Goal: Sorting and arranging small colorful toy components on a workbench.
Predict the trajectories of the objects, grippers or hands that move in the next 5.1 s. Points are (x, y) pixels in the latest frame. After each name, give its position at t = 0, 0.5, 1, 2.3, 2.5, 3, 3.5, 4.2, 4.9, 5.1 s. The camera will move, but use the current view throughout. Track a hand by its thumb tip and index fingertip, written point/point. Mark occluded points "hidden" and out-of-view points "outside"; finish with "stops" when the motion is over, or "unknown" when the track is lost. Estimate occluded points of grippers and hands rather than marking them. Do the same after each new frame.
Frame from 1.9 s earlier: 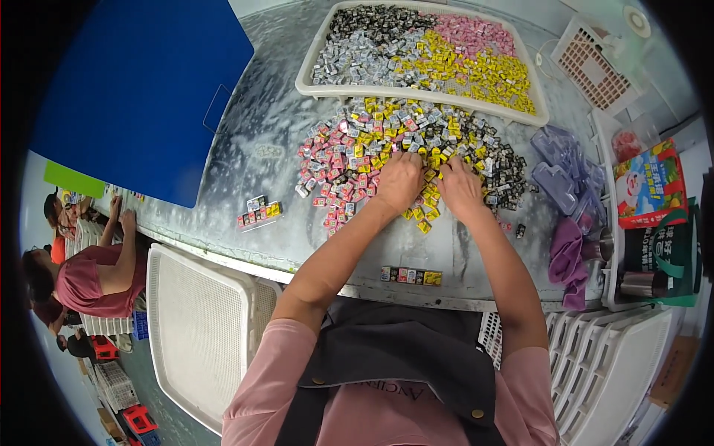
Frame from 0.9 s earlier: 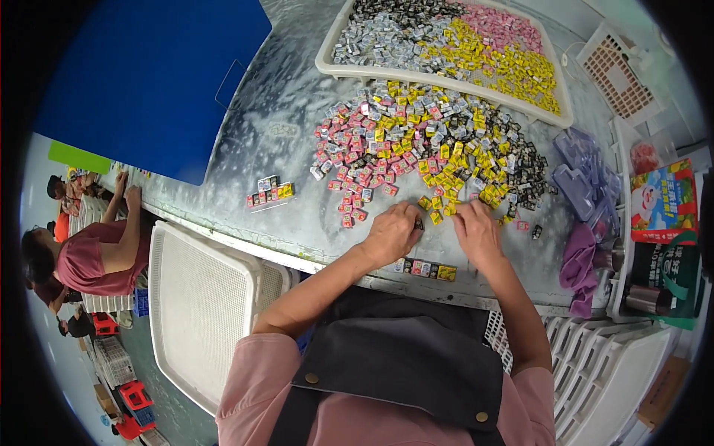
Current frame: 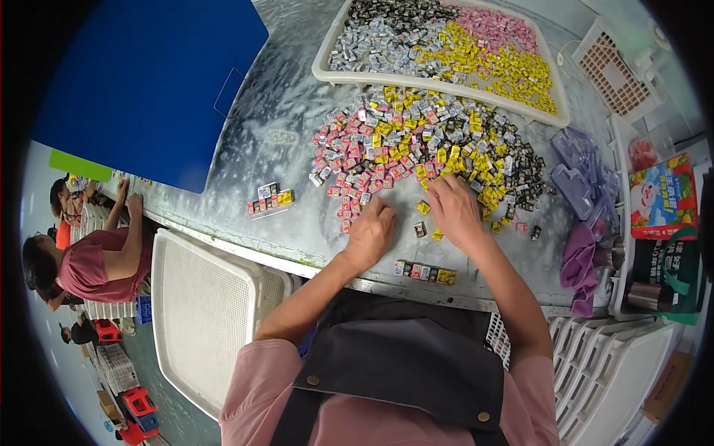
small black block: (421, 230) (421, 230) (421, 230) (422, 229) (423, 228) (423, 259) stops
small pink block: (395, 203) (400, 217) (404, 232) hidden hidden hidden hidden hidden hidden hidden
small silver block: hidden (418, 148) (460, 236) (430, 230) (431, 229) (430, 262) (437, 261) (437, 259) hidden hidden
left hand: (391, 219)/(394, 213) (394, 223)/(395, 208) (402, 239)/(405, 226) (413, 234)/(417, 221) (412, 234)/(417, 222) (419, 265)/(425, 252) (419, 266)/(423, 257) stops
right hand: (429, 195)/(432, 189) (422, 165)/(420, 155) (461, 240)/(465, 227) (431, 239)/(425, 220) (430, 237)/(426, 220) (435, 270)/(431, 254) (436, 268)/(434, 252) (437, 269)/(437, 261) (431, 265)/(430, 256) (431, 266)/(431, 257)

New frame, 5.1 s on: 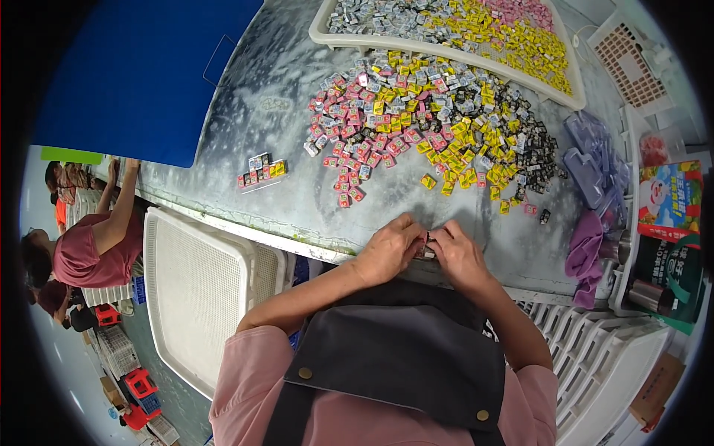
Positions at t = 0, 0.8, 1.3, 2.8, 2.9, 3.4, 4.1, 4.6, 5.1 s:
left hand: (419, 246)/(421, 237) (419, 252)/(426, 238) (389, 238)/(386, 225) (395, 243)/(389, 232) (393, 235)/(391, 221) (444, 262)/(448, 250) (441, 263)/(444, 249) stops
right hand: (432, 245)/(432, 236) (439, 270)/(435, 255) (475, 254)/(479, 244) (457, 253)/(469, 256) (454, 255)/(470, 252) (451, 256)/(468, 249) (462, 255)/(464, 259) (457, 255)/(469, 255) (447, 260)/(466, 247)

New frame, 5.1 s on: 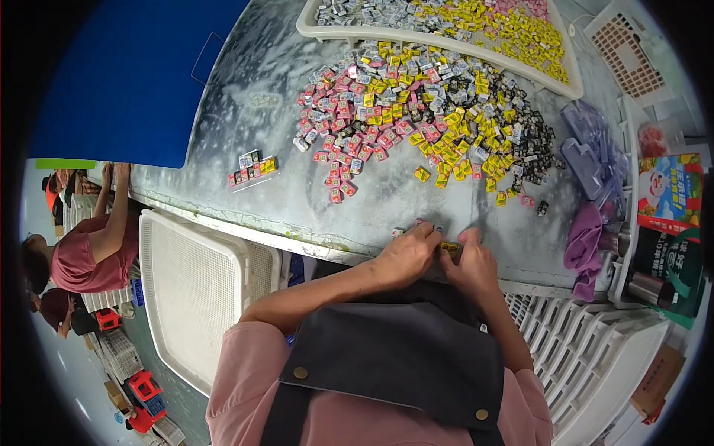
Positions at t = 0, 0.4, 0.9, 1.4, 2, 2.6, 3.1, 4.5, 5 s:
right hand: (443, 253)/(463, 240) (443, 252)/(459, 237) (449, 260)/(452, 238) (448, 257)/(448, 249) (444, 250)/(449, 247) (451, 263)/(453, 250) (451, 267)/(457, 252) (451, 265)/(450, 255) (452, 264)/(452, 258)

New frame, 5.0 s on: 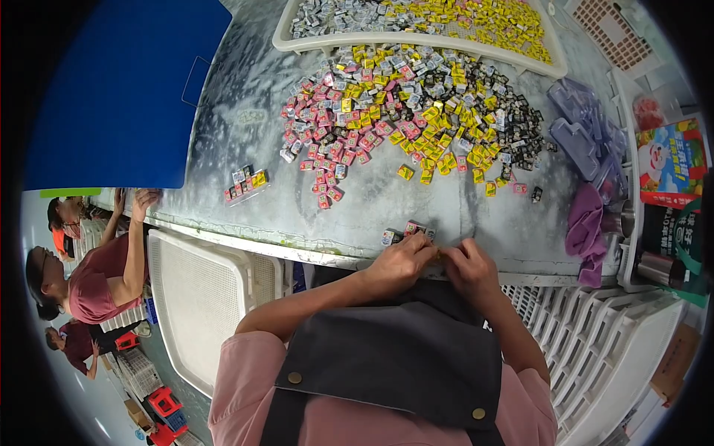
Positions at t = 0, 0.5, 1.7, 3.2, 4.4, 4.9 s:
clear blister tray of colorful blocks: (417, 240) (416, 239) (424, 245) (261, 179) (253, 183) (246, 183)
small black block: hidden (421, 233) (429, 233) (259, 169) hidden hidden
small pink block: (412, 227) (412, 230) (420, 229) (252, 173) hidden hidden
small silver block: hidden (429, 236) (437, 237) (265, 165) hidden hidden
small yellow block: hidden hidden (446, 260) (283, 170) hidden hidden
left hand: (428, 261)/(437, 247) (420, 270)/(434, 252) (392, 233)/(385, 215) (235, 186)/(236, 191) (257, 187)/(239, 166) (313, 189)/(303, 168)
right hand: (447, 260)/(446, 254) (443, 261)/(438, 247) (457, 256)/(469, 243) (283, 165)/(288, 163) (531, 158)/(539, 145) (570, 169)/(575, 164)

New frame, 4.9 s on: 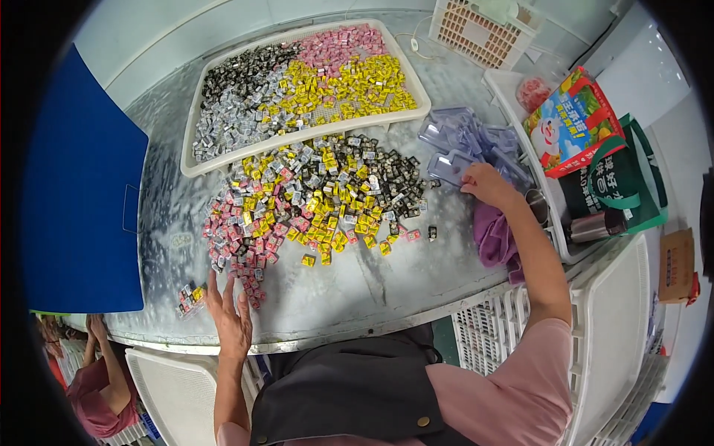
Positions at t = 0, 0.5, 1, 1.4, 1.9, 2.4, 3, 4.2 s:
empty clear blister tray: (451, 169) (454, 168) (454, 167) (451, 168) (451, 170) (335, 302) (332, 316) (343, 291)
left hand: (242, 294)/(231, 277) (264, 303)/(255, 286) (277, 309)/(268, 290) (280, 311)/(270, 294) (279, 312)/(270, 294) (313, 310)/(303, 288) (322, 326)/(322, 314) (320, 245)/(313, 238)
right hand: (465, 191)/(468, 184) (460, 188)/(459, 179) (459, 183)/(458, 177) (455, 189)/(462, 178) (460, 177)/(462, 173) (351, 310)/(340, 303) (338, 318)/(341, 311) (329, 236)/(325, 228)

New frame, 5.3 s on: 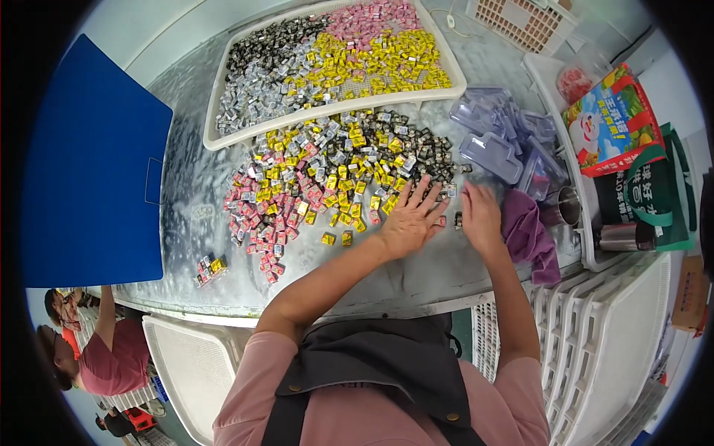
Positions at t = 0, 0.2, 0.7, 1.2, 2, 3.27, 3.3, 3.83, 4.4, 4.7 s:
small black block: hidden hidden hidden hidden (371, 213) (377, 238) (377, 238) (370, 235) stops
small black block: hidden hidden hidden hidden hidden (370, 213) (370, 215) (369, 218) (377, 240) (377, 234)
small yellow block: hidden hidden hidden (375, 215) (375, 215) (371, 226) (371, 226) (376, 234) (373, 244) (375, 237)
left hand: (439, 227)/(447, 201) (408, 223)/(421, 201) (362, 234)/(371, 220) (385, 275)/(393, 260) (371, 223)/(368, 207) (369, 223)/(366, 210) (369, 225)/(365, 211) (369, 243)/(362, 232) (369, 249)/(366, 234) (363, 214)/(360, 203)
right hand: (464, 196)/(465, 182) (431, 204)/(430, 187) (416, 233)/(411, 216) (399, 230)/(399, 219) (388, 219)/(389, 208) (385, 229)/(380, 217) (386, 229)/(380, 218) (392, 237)/(385, 223) (386, 249)/(380, 234) (383, 242)/(382, 225)

